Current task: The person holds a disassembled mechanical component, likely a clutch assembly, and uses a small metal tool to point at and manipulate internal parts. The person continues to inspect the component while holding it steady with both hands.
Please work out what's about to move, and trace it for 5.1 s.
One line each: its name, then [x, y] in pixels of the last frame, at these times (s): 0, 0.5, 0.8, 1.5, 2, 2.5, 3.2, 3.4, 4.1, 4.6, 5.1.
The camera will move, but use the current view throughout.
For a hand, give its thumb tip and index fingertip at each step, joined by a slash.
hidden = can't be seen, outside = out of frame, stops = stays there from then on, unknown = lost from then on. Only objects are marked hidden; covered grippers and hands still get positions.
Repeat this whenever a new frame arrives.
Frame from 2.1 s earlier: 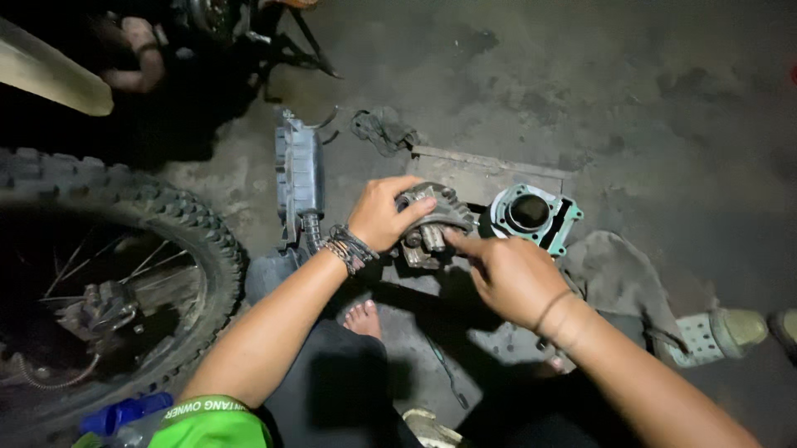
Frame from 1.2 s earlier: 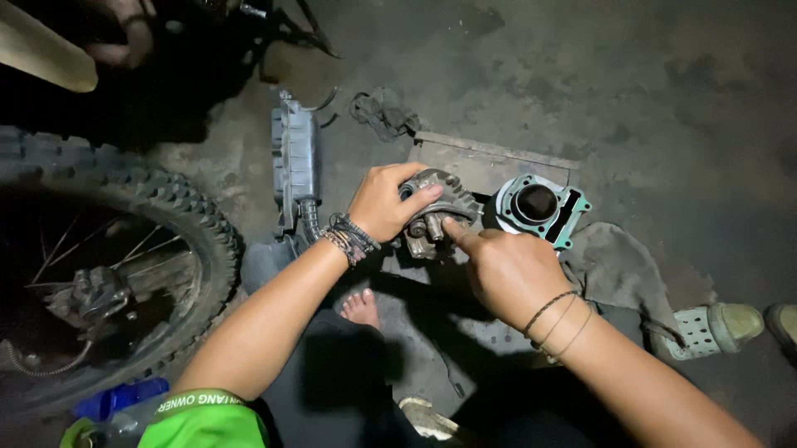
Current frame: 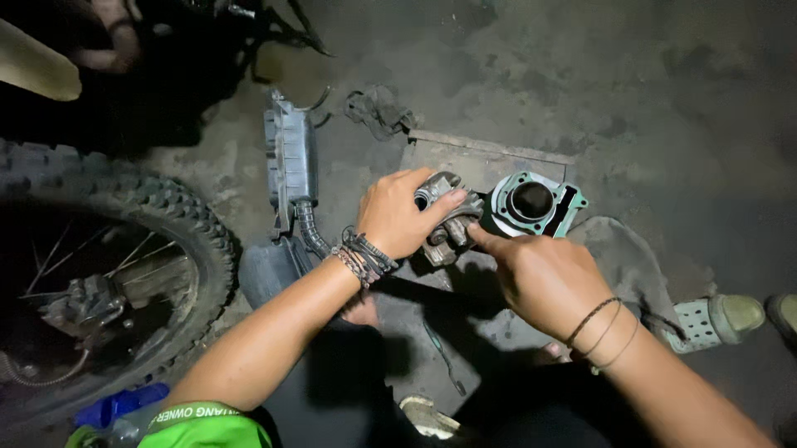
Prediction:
finned metal cylinder head: [447, 215] [450, 219] [449, 220] [448, 220] [446, 219] [449, 219] [447, 219] [447, 218] [442, 218] [430, 215] [428, 217]
thin metal tool: hidden hidden hidden hidden hidden hidden [474, 241] [475, 240] [463, 238] [458, 241] [456, 238]
left hand: [461, 191]/[437, 179] [467, 200]/[445, 188] [470, 198]/[444, 188] [466, 198]/[445, 185] [464, 198]/[444, 183] [466, 199]/[444, 185] [466, 197]/[443, 183] [464, 196]/[445, 183] [456, 197]/[441, 183] [435, 193]/[428, 180] [434, 196]/[429, 181]
right hand: [509, 264]/[479, 239] [510, 266]/[476, 238] [514, 266]/[479, 240] [516, 268]/[481, 241] [510, 265]/[477, 237] [507, 264]/[476, 238] [505, 266]/[470, 237] [506, 272]/[475, 244] [487, 268]/[460, 241] [483, 274]/[457, 249] [480, 269]/[456, 243]

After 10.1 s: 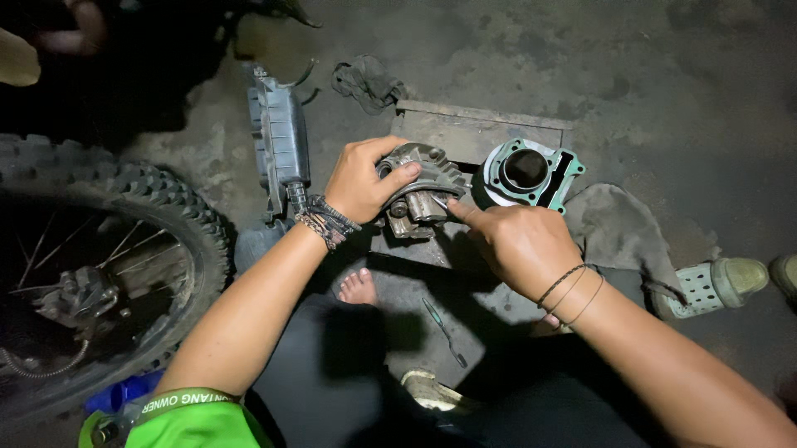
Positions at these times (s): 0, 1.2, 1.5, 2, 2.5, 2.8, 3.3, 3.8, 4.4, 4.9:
right hand: [482, 236]/[453, 207] [462, 235]/[449, 214] [463, 239]/[448, 215] [461, 240]/[447, 218] [459, 241]/[448, 221] [459, 241]/[446, 218] [460, 236]/[444, 217] [462, 235]/[445, 212] [459, 232]/[443, 211] [457, 230]/[438, 208]

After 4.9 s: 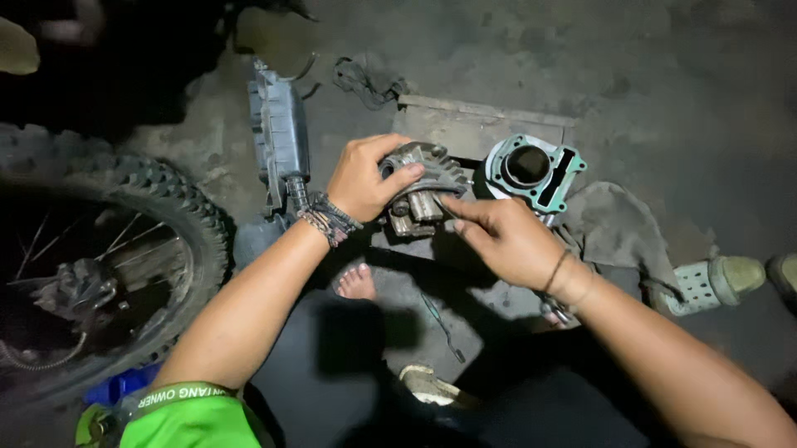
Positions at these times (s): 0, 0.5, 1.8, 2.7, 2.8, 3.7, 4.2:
right hand: [460, 225]/[441, 203] [461, 228]/[443, 209] [457, 225]/[442, 203] [464, 228]/[446, 205] [458, 222]/[442, 200] [461, 231]/[447, 205] [464, 244]/[450, 201]

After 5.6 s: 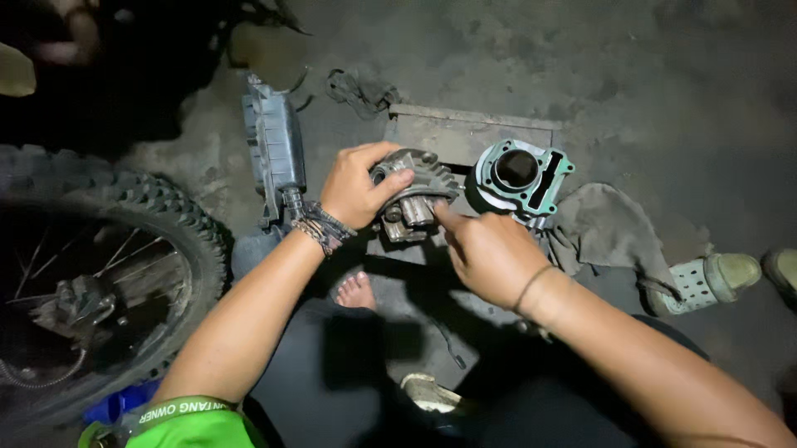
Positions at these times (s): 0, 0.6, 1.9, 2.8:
right hand: [455, 243]/[441, 221] [448, 238]/[436, 222] [465, 238]/[455, 221] [460, 239]/[457, 237]

